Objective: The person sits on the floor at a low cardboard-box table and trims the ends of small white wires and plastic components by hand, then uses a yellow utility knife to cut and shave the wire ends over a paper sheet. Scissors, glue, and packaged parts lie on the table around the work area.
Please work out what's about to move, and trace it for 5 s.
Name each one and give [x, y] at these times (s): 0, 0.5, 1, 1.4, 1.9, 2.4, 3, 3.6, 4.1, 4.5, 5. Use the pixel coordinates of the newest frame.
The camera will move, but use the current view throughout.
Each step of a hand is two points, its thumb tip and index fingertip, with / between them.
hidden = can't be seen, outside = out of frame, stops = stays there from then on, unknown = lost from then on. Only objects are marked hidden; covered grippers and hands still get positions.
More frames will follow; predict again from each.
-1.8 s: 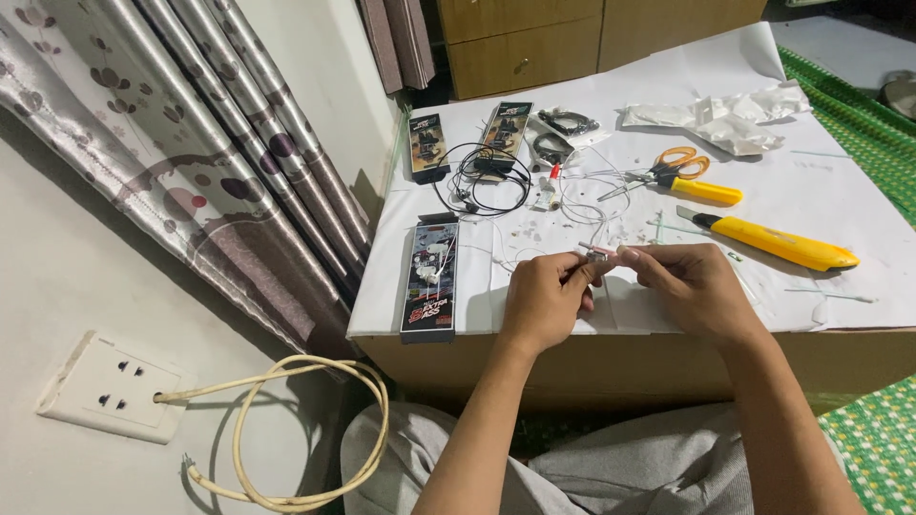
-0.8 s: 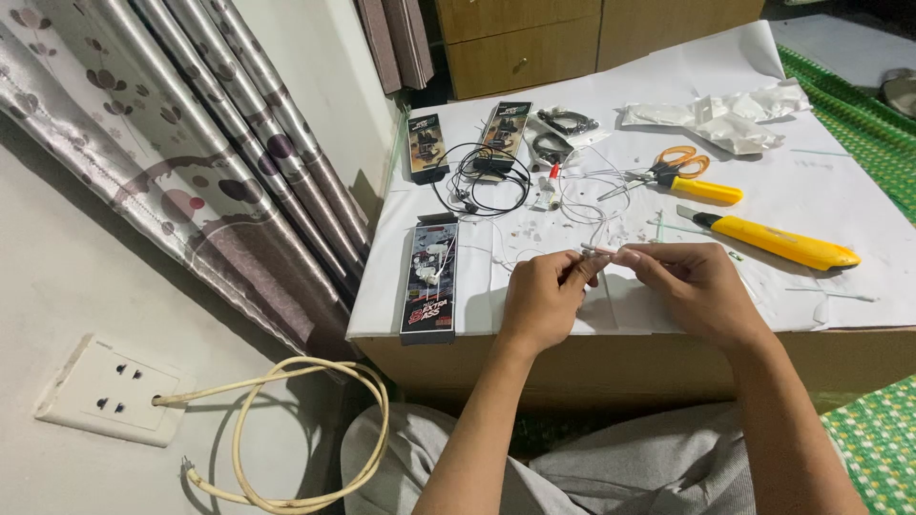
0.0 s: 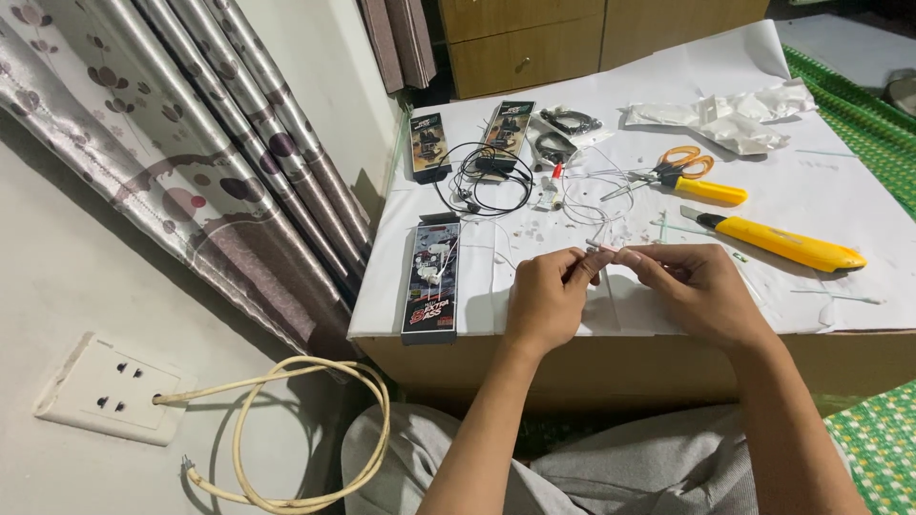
small pink craft knife: [613, 252] [614, 252] [612, 252] [613, 253] [614, 251] [612, 254] [616, 257] [609, 260] [632, 242] [659, 217] [609, 251]
left hand: [607, 251]/[591, 289] [608, 252]/[593, 289] [609, 254]/[594, 291] [606, 257]/[594, 289] [611, 252]/[594, 292] [612, 257]/[598, 230] [623, 263]/[595, 310] [625, 262]/[598, 307] [615, 257]/[599, 289] [587, 258]/[582, 236] [595, 261]/[596, 266]
right hand: [632, 263]/[621, 258] [631, 262]/[621, 271] [631, 262]/[620, 270] [631, 263]/[622, 269] [631, 259]/[625, 283] [631, 256]/[627, 290] [633, 257]/[625, 277] [627, 263]/[622, 274] [653, 240]/[643, 284] [674, 221]/[659, 257] [630, 259]/[623, 270]

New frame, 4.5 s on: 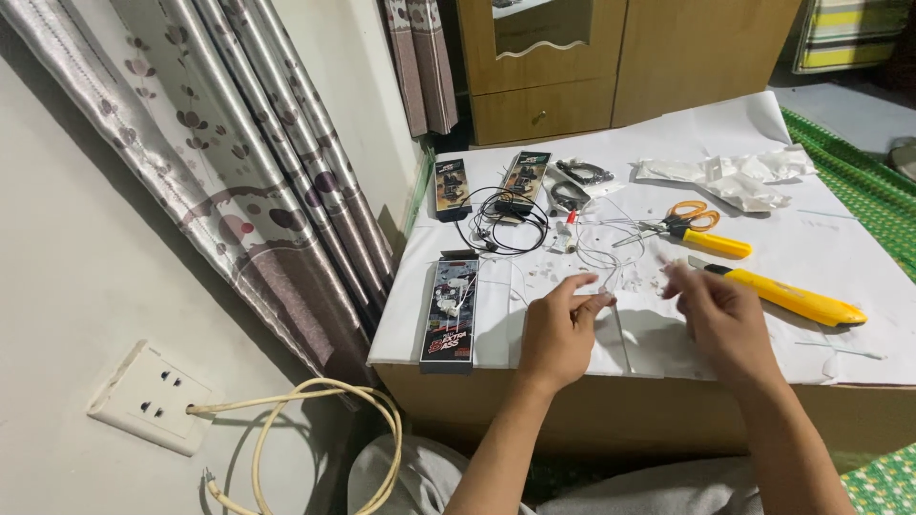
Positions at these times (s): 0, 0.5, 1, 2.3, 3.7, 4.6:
small pink craft knife: [668, 266] [621, 296] [620, 299] [634, 300] [640, 286] [632, 287]
white wired earphones: [605, 290] [608, 301] [605, 301] [601, 293] [585, 277] [597, 287]
left hand: [601, 301]/[596, 280] [608, 304]/[609, 309] [593, 314]/[605, 314] [593, 302]/[597, 307] [573, 275]/[587, 294] [590, 281]/[601, 301]
right hand: [683, 271]/[669, 304] [641, 304]/[634, 314] [637, 308]/[632, 305] [641, 305]/[645, 304] [654, 290]/[653, 303] [645, 293]/[644, 320]

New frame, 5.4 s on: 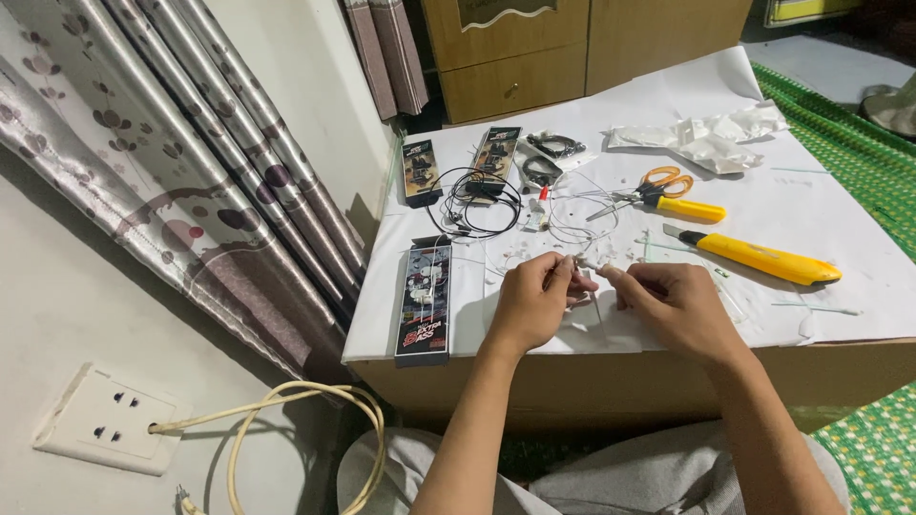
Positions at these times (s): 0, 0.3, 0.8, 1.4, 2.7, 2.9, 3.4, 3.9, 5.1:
white wired earphones: [578, 262] [578, 259] [580, 261] [586, 264] [595, 271] [595, 271] stops
left hand: [571, 257]/[585, 283] [573, 255]/[581, 284] [577, 257]/[585, 285] [582, 261]/[588, 289] [588, 268]/[595, 296] [587, 266]/[593, 292] [588, 270]/[592, 293] [585, 269]/[592, 294] [588, 277]/[593, 290]
right hand: [614, 271]/[622, 314] [611, 273]/[621, 312] [613, 273]/[617, 299] [622, 268]/[608, 283] [618, 265]/[625, 319] [621, 264]/[625, 318] [618, 265]/[615, 302] [629, 259]/[614, 276] [620, 270]/[622, 272]

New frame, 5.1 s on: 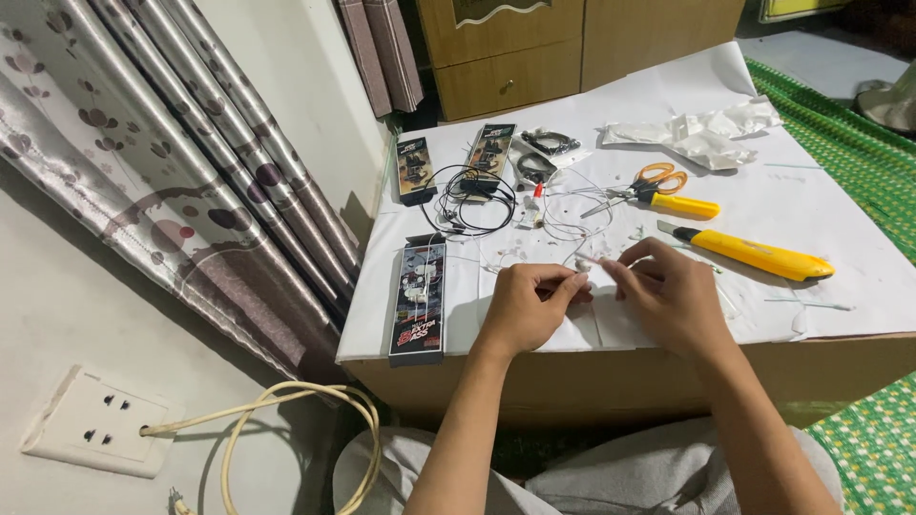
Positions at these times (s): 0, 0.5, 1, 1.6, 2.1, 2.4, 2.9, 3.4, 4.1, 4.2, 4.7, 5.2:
yellow utility knife: [750, 252] [732, 240] [733, 249] [733, 246] [745, 229] [714, 220] [639, 244] [632, 281] [614, 303] [613, 303] [603, 306] [606, 301]
small pink craft knife: [600, 263] [654, 286] stops
white wired earphones: [582, 266] [587, 268] [582, 262] [550, 259] [581, 260] [591, 262] [576, 267] [556, 265] [569, 260] [570, 261] [576, 273] [573, 264]
left hand: [582, 275]/[588, 288] [590, 278]/[580, 286] [572, 270]/[577, 276] [539, 248]/[540, 244] [577, 272]/[573, 266] [586, 272]/[588, 269] [569, 263]/[588, 297] [541, 255]/[562, 277] [575, 262]/[578, 272] [575, 264]/[578, 270] [570, 266]/[576, 271] [570, 268]/[574, 279]
right hand: [615, 268]/[617, 269] [699, 253]/[712, 237] [707, 277]/[726, 245] [724, 273]/[726, 238] [734, 246]/[742, 224] [682, 261]/[676, 243] [595, 275]/[588, 273] [631, 298]/[604, 279] [614, 344]/[603, 296] [612, 347]/[607, 295] [598, 352]/[601, 295] [595, 349]/[603, 292]

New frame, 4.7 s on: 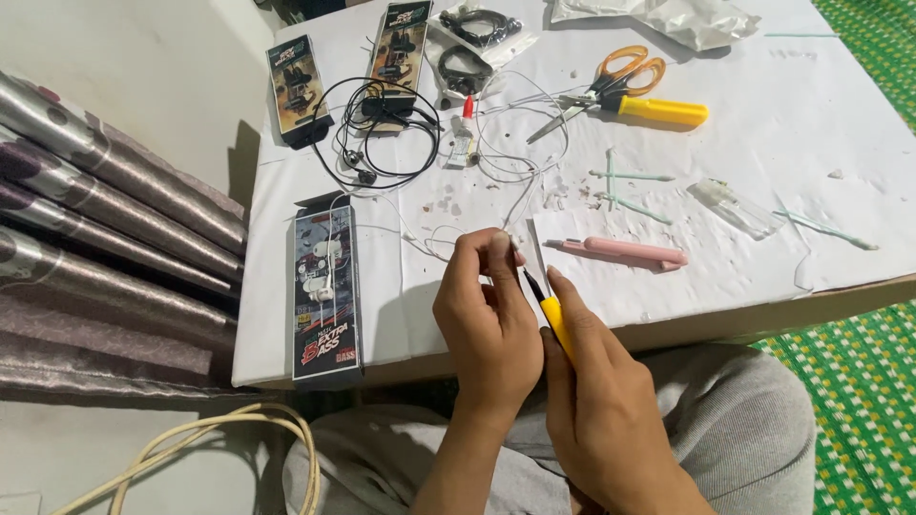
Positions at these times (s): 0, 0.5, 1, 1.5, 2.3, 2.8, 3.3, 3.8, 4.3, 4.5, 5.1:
yellow utility knife: [554, 318] [555, 306] [555, 306] [540, 333] [558, 352] [565, 350] [600, 340] [662, 315] [640, 293] [641, 290] [683, 296]
white wired earphones: [515, 250] [510, 235] [508, 237] [503, 244] [515, 255] [519, 256] [530, 262] [567, 274] [591, 288] [590, 282] [597, 286]
left hand: [505, 244]/[516, 246] [507, 244]/[515, 256] [510, 248]/[515, 262] [499, 245]/[513, 266] [507, 258]/[515, 257] [505, 255]/[520, 252] [540, 277]/[527, 252] [562, 285]/[560, 277] [560, 292]/[580, 284] [558, 289]/[575, 266] [579, 303]/[586, 288]
right hand: [552, 351]/[552, 275] [548, 348]/[556, 266] [548, 348]/[549, 275] [538, 390]/[561, 286] [554, 406]/[552, 303] [568, 404]/[549, 311] [598, 384]/[576, 298] [636, 342]/[612, 297] [619, 320]/[608, 285] [613, 313]/[608, 302] [654, 315]/[651, 289]

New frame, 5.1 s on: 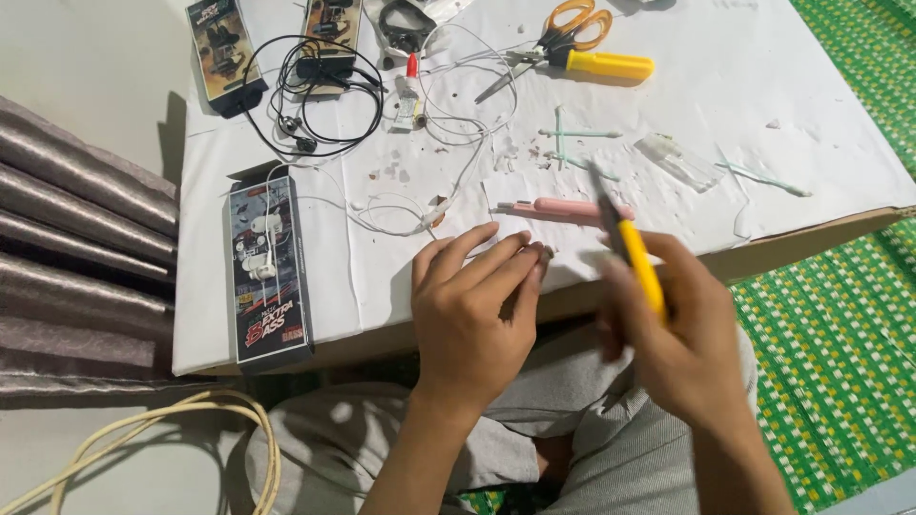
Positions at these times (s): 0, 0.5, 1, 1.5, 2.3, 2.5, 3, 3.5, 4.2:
yellow utility knife: [634, 257] [622, 321] [610, 311] [612, 325] [612, 314] [607, 302] [608, 303] [606, 307] [599, 307]
left hand: [532, 270]/[539, 254] [539, 266]/[542, 264] [534, 270]/[540, 263] [534, 275]/[539, 264] [532, 278]/[539, 269] [533, 277]/[539, 271] stops
right hand: [607, 279]/[604, 252] [624, 351]/[602, 334] [613, 343]/[606, 310] [621, 383]/[611, 298] [617, 358]/[625, 337] [615, 351]/[627, 338] [619, 349]/[638, 356] [617, 361]/[640, 356] [616, 358]/[639, 338]

